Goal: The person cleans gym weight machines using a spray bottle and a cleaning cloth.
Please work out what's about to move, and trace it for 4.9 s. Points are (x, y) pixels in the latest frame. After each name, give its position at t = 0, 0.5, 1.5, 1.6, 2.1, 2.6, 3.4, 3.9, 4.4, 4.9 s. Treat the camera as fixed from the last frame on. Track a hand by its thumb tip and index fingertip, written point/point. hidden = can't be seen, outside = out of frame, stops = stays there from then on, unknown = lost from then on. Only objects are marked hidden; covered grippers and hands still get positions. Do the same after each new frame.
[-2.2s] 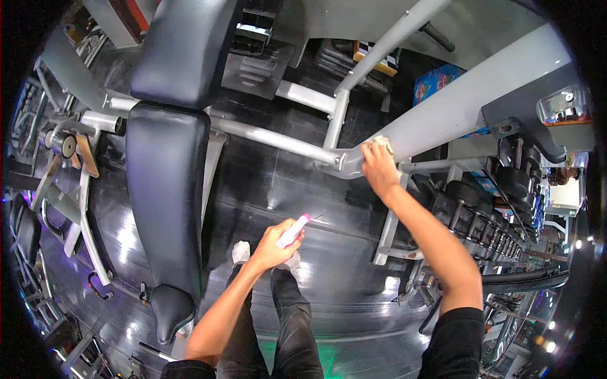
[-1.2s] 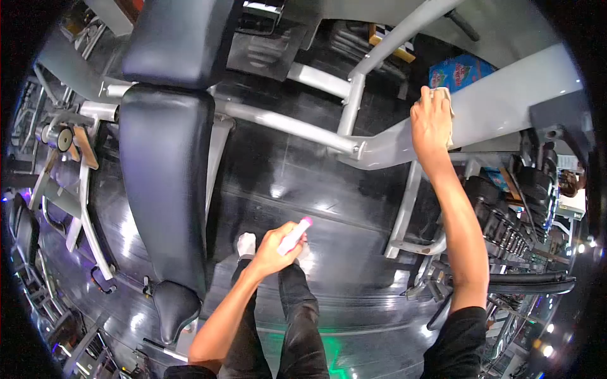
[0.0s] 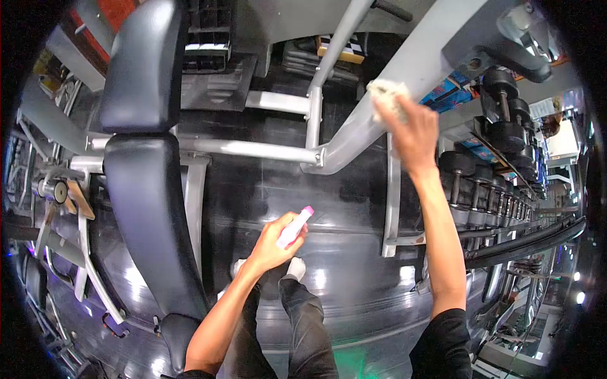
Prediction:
spray bottle with pink nozzle: (294, 229) (334, 220) (389, 208) (401, 207) (409, 204) (405, 221) (251, 206) (276, 171) (268, 171) (228, 204)
beige cleaning cloth: (386, 97) (453, 116) (452, 117) (506, 116) (490, 81) (467, 95) (341, 207) (307, 205) (304, 185) (252, 145)
left hand: (302, 238)/(304, 230) (351, 232)/(356, 219) (412, 217)/(417, 201) (426, 217)/(432, 199) (431, 217)/(438, 196) (434, 225)/(437, 202) (264, 202)/(261, 200) (280, 174)/(277, 170) (271, 175)/(268, 171) (235, 201)/(234, 199)
right hand: (398, 123)/(378, 103) (441, 128)/(466, 113) (449, 123)/(465, 96) (494, 128)/(525, 111) (472, 114)/(488, 71) (455, 112)/(486, 76) (355, 199)/(350, 192) (315, 202)/(316, 201) (306, 184)/(312, 181) (237, 156)/(222, 144)

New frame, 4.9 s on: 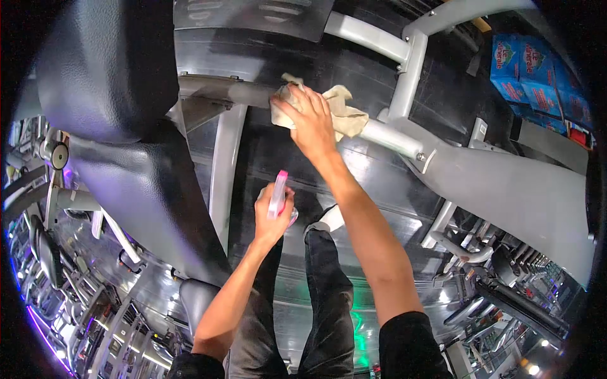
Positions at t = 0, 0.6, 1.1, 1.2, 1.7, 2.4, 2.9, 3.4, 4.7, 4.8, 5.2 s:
spray bottle with pink nozzle: (278, 197) (273, 206) (262, 203) (275, 199) (272, 209) (270, 208) (272, 201) (280, 207) (273, 213) (271, 212) (277, 213)
beige cleaning cloth: (330, 110) (303, 96) (292, 87) (359, 110) (307, 82) (308, 86) (297, 82) (410, 113) (316, 98) (272, 86) (267, 91)
left hand: (290, 195)/(287, 191) (285, 204)/(285, 200) (275, 200)/(275, 195) (289, 196)/(287, 192) (285, 207)/(284, 202) (283, 205)/(282, 201) (285, 200)/(282, 195) (291, 205)/(290, 198) (285, 211)/(282, 205) (283, 210)/(280, 204) (288, 214)/(284, 207)
right hand: (302, 121)/(278, 100) (289, 126)/(271, 100) (307, 122)/(282, 109) (363, 143)/(345, 121) (292, 106)/(273, 86) (307, 92)/(291, 82) (308, 86)/(296, 81) (374, 109)/(377, 106) (311, 123)/(295, 97) (271, 121)/(251, 105) (314, 143)/(304, 132)

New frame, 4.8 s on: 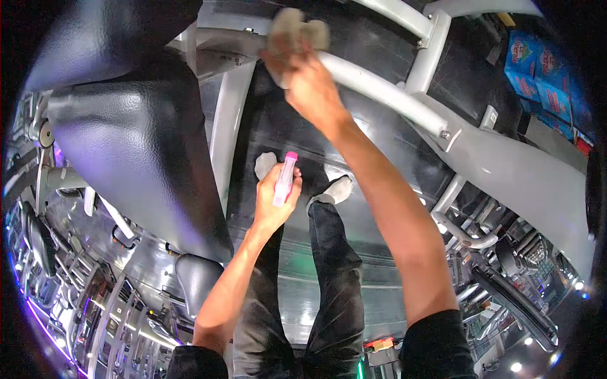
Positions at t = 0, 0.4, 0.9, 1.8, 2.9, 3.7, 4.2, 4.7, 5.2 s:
spray bottle with pink nozzle: (285, 181) (292, 182) (294, 190) (286, 196) (297, 198) (306, 209) (304, 218) (295, 253) (303, 237)
beige cleaning cloth: (294, 40) (285, 46) (418, 137) (410, 127) (439, 124) (330, 62) (328, 62) (420, 116) (367, 81)
left hand: (298, 179)/(295, 172) (304, 183)/(300, 175) (304, 189)/(303, 182) (299, 194)/(296, 188) (307, 197)/(304, 189) (316, 207)/(314, 200) (313, 218)/(310, 209) (302, 250)/(297, 247) (314, 238)/(310, 232)
right hand: (290, 78)/(268, 60) (335, 106)/(323, 95) (408, 164)/(410, 158) (427, 159)/(425, 145) (444, 131)/(447, 107) (352, 82)/(324, 55) (328, 73)/(322, 40) (414, 130)/(419, 103) (381, 94)/(367, 66)

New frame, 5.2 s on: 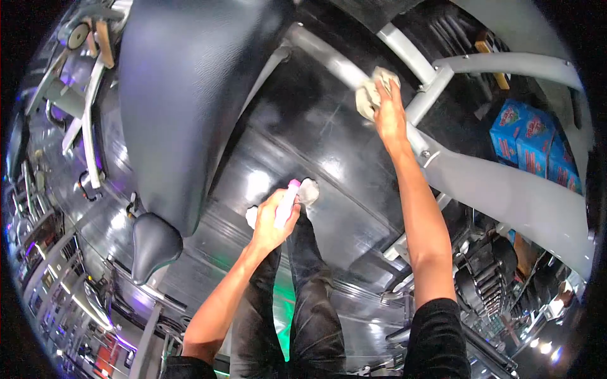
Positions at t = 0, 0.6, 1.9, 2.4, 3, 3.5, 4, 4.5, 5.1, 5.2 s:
spray bottle with pink nozzle: (286, 205) (283, 211) outside outside outside outside outside outside (114, 358) (118, 355)
beige cleaning cloth: (375, 93) (381, 94) (219, 359) outside (187, 377) outside (147, 366) (126, 350) (146, 368) (156, 370)
left hand: (297, 208)/(295, 201) (292, 212)/(290, 203) outside outside outside outside outside outside (116, 360)/(113, 357) (119, 355)/(116, 353)
right hand: (382, 107)/(378, 82) (381, 120)/(380, 88) (211, 358)/(205, 345) outside (176, 378)/(181, 373) outside (139, 364)/(144, 362) (119, 350)/(119, 343) (150, 373)/(142, 365) (161, 374)/(153, 366)

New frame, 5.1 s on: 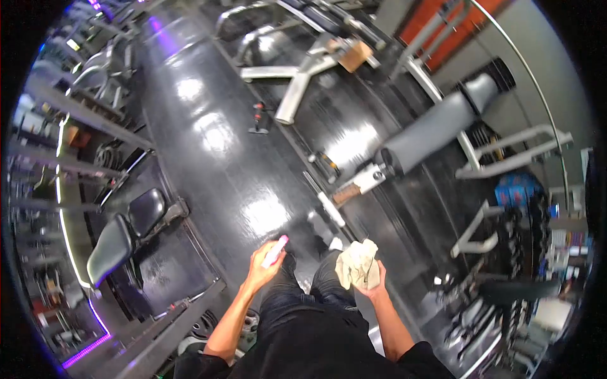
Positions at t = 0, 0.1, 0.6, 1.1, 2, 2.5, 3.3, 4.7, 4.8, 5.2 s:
spray bottle with pink nozzle: (274, 252) (290, 248) (334, 247) (341, 240) (323, 244) (319, 242) (319, 241) (321, 236) (322, 237) (317, 240)
beige cleaning cloth: (358, 264) (359, 277) (364, 266) (368, 247) (358, 243) (347, 224) (339, 224) (348, 219) (347, 220) (350, 243)
left hand: (284, 254)/(283, 246) (293, 249)/(294, 241) (337, 250)/(335, 245) (341, 243)/(341, 240) (326, 245)/(325, 243) (322, 243)/(322, 241) (321, 242)/(322, 239) (326, 236)/(325, 234) (326, 238)/(326, 235) (321, 241)/(321, 239)
right hand: (376, 261)/(359, 254) (375, 276)/(361, 268) (373, 267)/(367, 261) (375, 249)/(371, 244) (360, 247)/(363, 240) (349, 223)/(348, 222) (340, 218)/(338, 218) (344, 226)/(344, 216) (345, 233)/(344, 221) (356, 232)/(356, 229)

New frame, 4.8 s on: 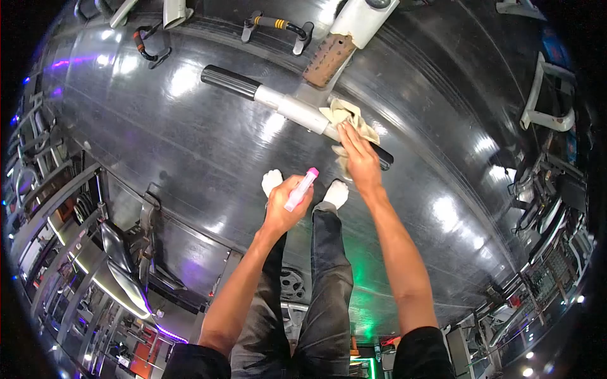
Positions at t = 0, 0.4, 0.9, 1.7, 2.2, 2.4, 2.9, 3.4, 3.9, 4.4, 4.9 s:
spray bottle with pink nozzle: (300, 191) (293, 200) (263, 204) (211, 165) (194, 152) (198, 156) (200, 161) (212, 152) (342, 25) (327, 38) (309, 95)
beige cleaning cloth: (348, 121) (374, 163) (267, 75) (226, 94) (234, 96) (213, 91) (230, 92) (332, 137) (390, 17) outside (364, 21)
left hand: (310, 188)/(307, 183) (303, 198)/(301, 192) (271, 200)/(269, 198) (218, 163)/(216, 158) (203, 149)/(203, 146) (206, 150)/(205, 149) (210, 157)/(210, 154) (225, 151)/(225, 149) (356, 24)/(351, 27) (337, 41)/(333, 40) (322, 88)/(320, 88)
right hand: (354, 151)/(340, 128) (380, 136)/(377, 127) (270, 100)/(255, 76) (212, 63)/(207, 51) (246, 93)/(242, 83) (212, 76)/(216, 61) (232, 92)/(228, 73) (333, 138)/(346, 117) (390, 12)/(399, 3) (371, 14)/(352, 0) (331, 34)/(317, 29)

